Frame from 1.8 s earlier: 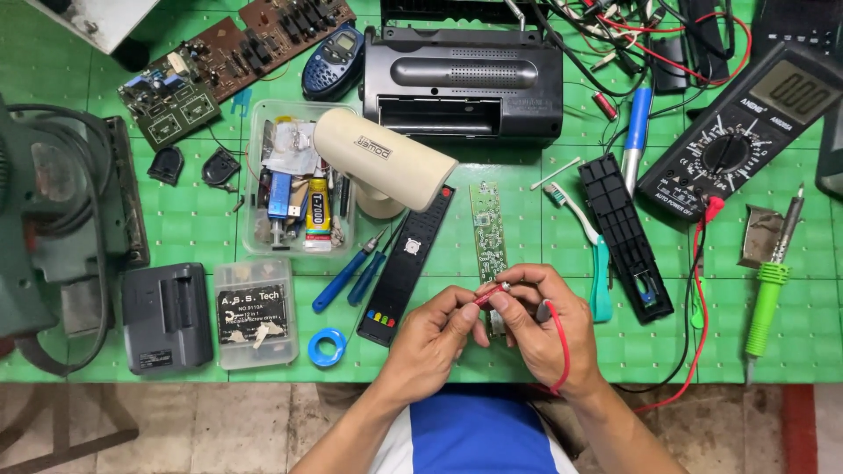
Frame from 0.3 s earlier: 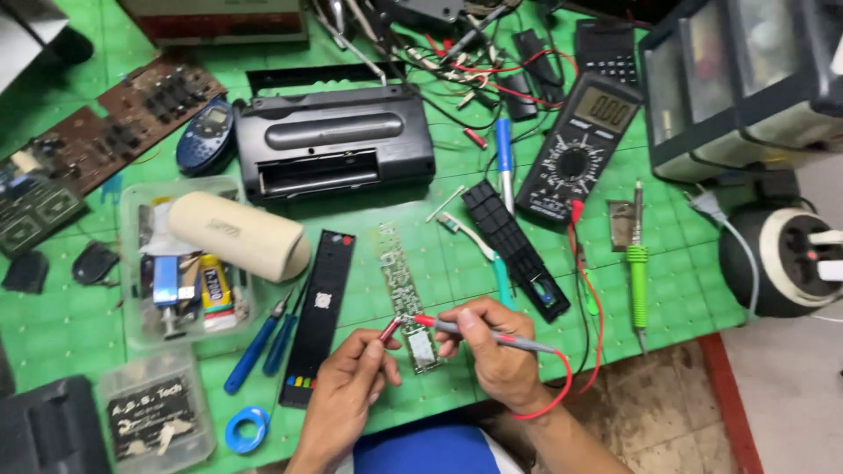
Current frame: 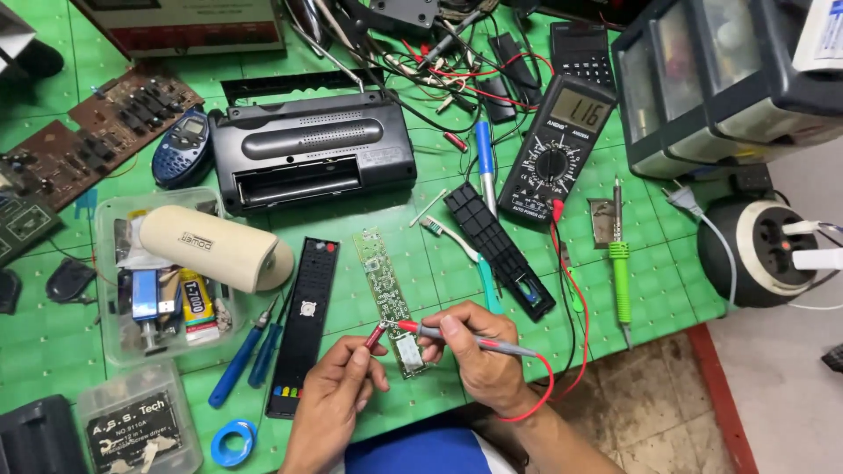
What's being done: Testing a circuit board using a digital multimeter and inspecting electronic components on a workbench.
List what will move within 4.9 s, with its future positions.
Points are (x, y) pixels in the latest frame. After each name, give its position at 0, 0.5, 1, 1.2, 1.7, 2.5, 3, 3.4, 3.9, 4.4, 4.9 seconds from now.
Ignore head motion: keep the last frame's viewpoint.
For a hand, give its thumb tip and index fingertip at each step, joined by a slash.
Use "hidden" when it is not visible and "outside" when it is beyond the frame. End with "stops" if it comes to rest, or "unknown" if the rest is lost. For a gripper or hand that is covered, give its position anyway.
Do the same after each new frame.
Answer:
small red battery: (375, 336) (374, 335) (374, 335) (374, 335) (374, 334) (407, 239) hidden hidden hidden (445, 168) (445, 168)
small red battery: (456, 141) (456, 141) (456, 141) (456, 141) (456, 141) (456, 141) (456, 141) hidden hidden hidden (502, 297)
red and grey multimeter probe: (461, 338) (461, 338) (461, 337) (461, 336) (492, 343) (431, 257) (443, 174) (444, 154) (442, 139) (472, 140) (569, 294)
left hand: (364, 349)/(386, 356) (363, 348)/(385, 355) (365, 347)/(385, 355) (365, 346)/(386, 356) (365, 346)/(387, 356) (368, 352)/(393, 344) (374, 354)/(397, 348) (375, 354)/(399, 348) (373, 356)/(402, 349) (360, 362)/(391, 349) (365, 369)/(391, 352)
right hand: (445, 319)/(427, 325) (440, 318)/(422, 324) (438, 318)/(422, 323) (439, 318)/(421, 323) (474, 323)/(440, 322) (420, 246)/(421, 231) (446, 183)/(453, 169) (475, 163)/(463, 155) (473, 151)/(457, 137) (485, 155)/(480, 129) (507, 304)/(503, 268)

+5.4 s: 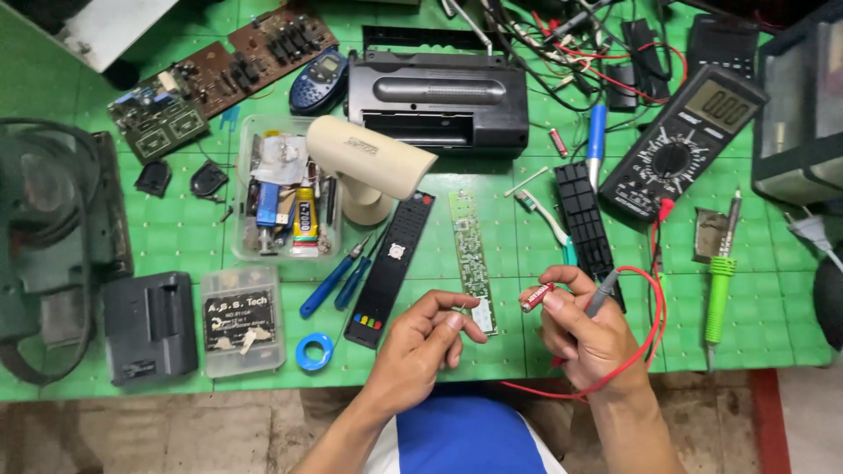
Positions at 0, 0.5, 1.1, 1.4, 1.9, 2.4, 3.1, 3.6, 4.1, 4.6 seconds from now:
small red battery: (536, 296) (513, 294) (528, 297) (518, 292) (499, 301) (488, 302) (479, 303) (471, 307) (464, 302) (462, 300)
red and grey multimeter probe: (598, 298) (573, 295) (560, 302) (559, 302) (562, 310) (548, 325) (536, 331) (521, 333) (581, 348) (570, 352)
left hand: (459, 314)/(477, 306) (463, 313)/(476, 298) (468, 319)/(482, 304) (464, 317)/(480, 302) (467, 312)/(481, 280) (460, 310)/(481, 282) (467, 310)/(483, 291) (458, 307)/(475, 309) (453, 299)/(470, 303) (447, 297)/(464, 301)
right hand: (551, 296)/(545, 283) (529, 293)/(517, 282) (536, 294)/(519, 283) (533, 288)/(517, 285) (518, 295)/(512, 292) (501, 306)/(506, 301) (491, 311)/(495, 301) (483, 316)/(487, 302) (558, 316)/(523, 311) (586, 340)/(537, 326)

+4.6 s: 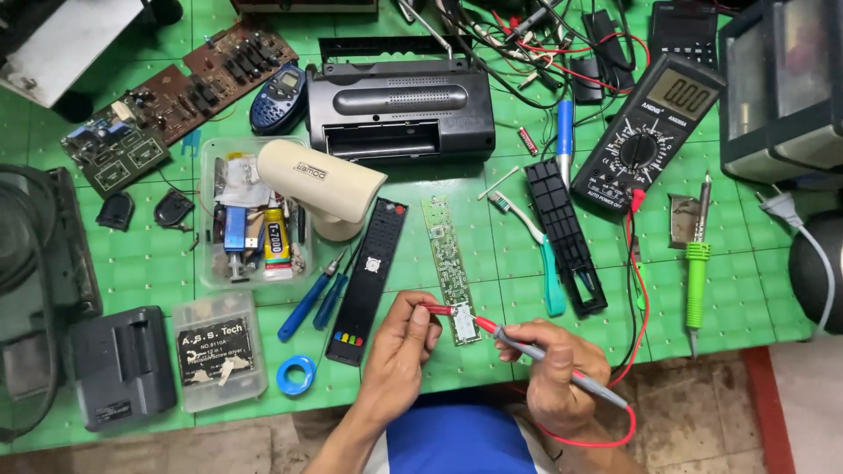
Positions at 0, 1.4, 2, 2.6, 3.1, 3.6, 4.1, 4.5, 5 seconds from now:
small red battery: (439, 311) (432, 308) (463, 323) (464, 323) (467, 321) (463, 321) (450, 311) (440, 307) (432, 306)
red and grey multimeter probe: (547, 358) (540, 353) (512, 346) (513, 347) (512, 343) (511, 347) (528, 355) (528, 377) (521, 374)
left hand: (423, 310)/(441, 312) (418, 307)/(434, 310) (454, 330)/(458, 318) (461, 331)/(460, 296) (456, 327)/(466, 304) (451, 322)/(458, 325) (434, 311)/(451, 323) (424, 306)/(444, 317) (419, 305)/(437, 316)
right hand: (560, 346)/(513, 333) (545, 349)/(499, 325) (476, 329)/(474, 314) (476, 330)/(476, 315) (477, 330)/(476, 315) (474, 327)/(472, 314) (508, 333)/(501, 316) (508, 350)/(503, 343) (500, 348)/(493, 341)

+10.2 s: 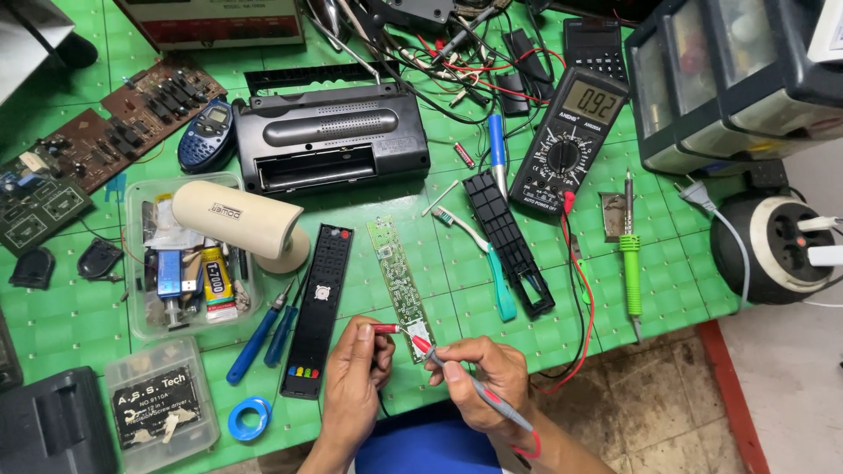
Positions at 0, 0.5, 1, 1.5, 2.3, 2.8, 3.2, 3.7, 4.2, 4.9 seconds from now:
small red battery: (383, 328) (407, 286) (367, 283) (381, 349) (357, 361) (362, 354) (372, 347) (378, 341) (377, 339) (369, 350)
red and grey multimeter probe: (472, 383) (464, 375) (504, 346) (469, 178) (453, 202) stops
black multimeter probe: hidden (420, 342) (467, 291) (462, 158) (452, 180) (464, 193) stops
small green-handled blade: (580, 273) (580, 273) (580, 273) (580, 273) (580, 273) (580, 273) (580, 273) (580, 273) (575, 255) (573, 259)
left hand: (368, 327)/(388, 339) (394, 294)/(420, 286) (351, 301)/(370, 272) (385, 351)/(381, 341) (368, 350)/(358, 349) (373, 348)/(362, 351) (378, 347)/(372, 339) (385, 340)/(378, 328) (380, 338)/(376, 324) (375, 352)/(380, 337)
right hand: (445, 364)/(439, 355) (426, 370)/(437, 359) (478, 327)/(480, 322) (475, 187)/(461, 170) (471, 199)/(458, 170) (498, 270)/(491, 260) (503, 292)/(500, 283) (516, 312)/(513, 307) (583, 270)/(595, 267) (582, 274)/(589, 268)

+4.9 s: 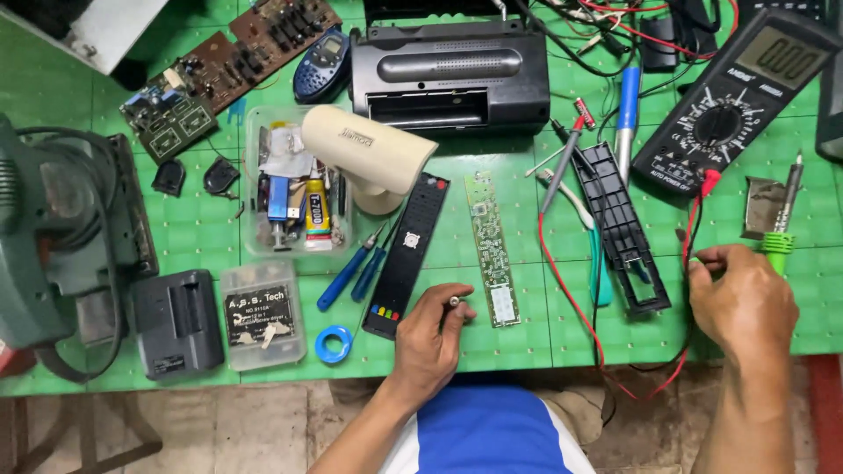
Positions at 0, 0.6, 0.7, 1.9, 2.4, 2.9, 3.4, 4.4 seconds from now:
small red battery: (453, 302) (450, 302) (446, 304) (443, 329) (442, 327) (442, 325) (442, 324) (436, 329)
small green-handled blade: (688, 248) (621, 285) (543, 298) hidden hidden hidden hidden hidden
left hand: (460, 305)/(466, 291) (455, 308)/(465, 296) (451, 309)/(461, 303) (454, 321)/(441, 339) (448, 324)/(437, 339) (448, 322)/(437, 337) (447, 321)/(436, 337) (447, 324)/(428, 341)
right hand: (697, 266)/(707, 261) (636, 296)/(631, 277) (559, 312)/(548, 298) (452, 333)/(460, 341) (452, 329)/(461, 339) (451, 325)/(462, 337) (452, 326)/(461, 336) (444, 331)/(456, 342)

